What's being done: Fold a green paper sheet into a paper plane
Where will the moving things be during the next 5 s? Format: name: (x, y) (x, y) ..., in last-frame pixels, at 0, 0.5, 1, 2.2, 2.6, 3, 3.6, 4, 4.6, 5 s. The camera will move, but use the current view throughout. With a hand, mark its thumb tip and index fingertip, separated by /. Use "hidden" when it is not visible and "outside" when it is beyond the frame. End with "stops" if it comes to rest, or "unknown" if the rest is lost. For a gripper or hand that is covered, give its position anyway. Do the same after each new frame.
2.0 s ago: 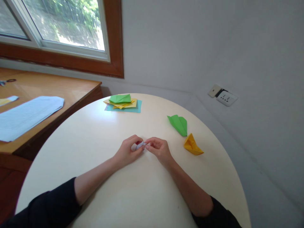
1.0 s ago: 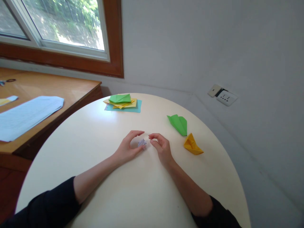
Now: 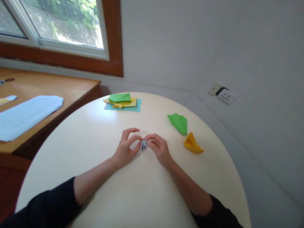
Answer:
left hand: (139, 141)/(142, 141) (140, 142)/(141, 145) (140, 147)/(143, 149) (143, 145)/(145, 144) (142, 149)/(142, 151) (141, 149)/(141, 151) (140, 141)/(141, 142) stops

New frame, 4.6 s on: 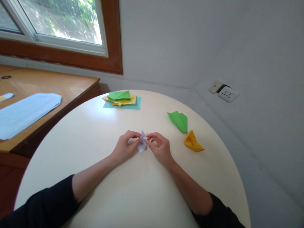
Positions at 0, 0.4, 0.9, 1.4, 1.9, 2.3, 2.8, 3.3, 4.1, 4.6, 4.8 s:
small white folded paper boat: (143, 142) (142, 142) (141, 143) (141, 135) (145, 135) (144, 135) (142, 134) (140, 134) (140, 137) (141, 144) (141, 145)
left hand: (141, 139)/(141, 139) (141, 138)/(141, 141) (140, 138)/(139, 140) (138, 134)/(137, 135) (140, 135)/(140, 136) (145, 141)/(144, 143) (144, 139)/(142, 141) (144, 139)/(144, 139) (145, 140)/(141, 142) (145, 139)/(142, 146) (145, 140)/(139, 148)
right hand: (146, 140)/(146, 138) (146, 140)/(145, 138) (148, 142)/(144, 140) (145, 142)/(146, 132) (149, 137)/(151, 135) (147, 139)/(147, 136) (147, 140)/(143, 138) (146, 141)/(146, 136) (143, 141)/(144, 135) (146, 141)/(144, 135) (145, 142)/(142, 133)

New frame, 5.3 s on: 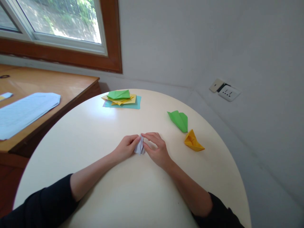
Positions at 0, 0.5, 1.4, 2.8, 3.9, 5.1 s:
small white folded paper boat: (140, 146) (138, 147) (139, 146) (143, 143) (141, 143) (144, 140)
left hand: (143, 137)/(139, 147) (143, 137)/(139, 148) (143, 137)/(135, 147) (144, 140)/(142, 141) (144, 143)/(144, 144) (139, 141)/(138, 135)
right hand: (144, 142)/(140, 135) (143, 144)/(141, 140) (146, 142)/(145, 144) (145, 140)/(145, 140) (144, 142)/(146, 139) (140, 144)/(143, 133)

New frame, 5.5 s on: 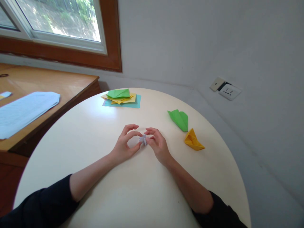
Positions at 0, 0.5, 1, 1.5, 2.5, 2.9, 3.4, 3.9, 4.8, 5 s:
small white folded paper boat: (143, 140) (144, 141) (145, 141) (147, 142) (146, 144) (147, 142) (149, 138) (148, 138) (167, 128) (165, 127)
left hand: (139, 141)/(142, 137) (138, 141)/(142, 143) (140, 141)/(145, 143) (140, 144)/(146, 146) (140, 146)/(146, 149) (140, 145)/(145, 148) (139, 143)/(145, 145) (139, 141)/(145, 141) (138, 140)/(143, 141) (138, 140)/(143, 140)
right hand: (146, 138)/(146, 130) (144, 140)/(144, 140) (146, 138)/(147, 142) (148, 136)/(148, 139) (146, 139)/(147, 141) (149, 135)/(151, 137) (154, 131)/(155, 133) (152, 133)/(153, 135) (173, 127)/(172, 128) (172, 127)/(172, 128)

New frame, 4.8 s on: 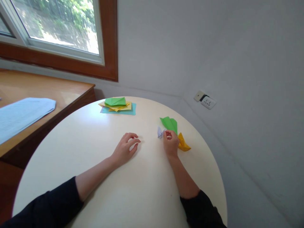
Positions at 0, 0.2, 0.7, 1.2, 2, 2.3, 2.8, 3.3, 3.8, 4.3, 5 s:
small white folded paper boat: (160, 133) (159, 132) (157, 131) (157, 133) (146, 139) (143, 142) (163, 141) (170, 143) (170, 146) (170, 147) (168, 134)
left hand: (136, 143)/(141, 143) (136, 143)/(140, 143) (135, 143)/(140, 142) (134, 142)/(140, 142) (140, 147)/(140, 140) (140, 147)/(139, 145) (156, 140)/(158, 141) (166, 137)/(165, 139) (169, 141)/(170, 142) (169, 142)/(170, 143) (161, 131)/(161, 128)
right hand: (165, 131)/(164, 132) (164, 131)/(164, 132) (158, 134)/(158, 131) (158, 135)/(157, 134) (147, 143)/(148, 138) (144, 146)/(145, 142) (161, 145)/(163, 138) (167, 145)/(171, 134) (180, 141)/(187, 132) (183, 140)/(189, 132) (190, 140)/(190, 135)

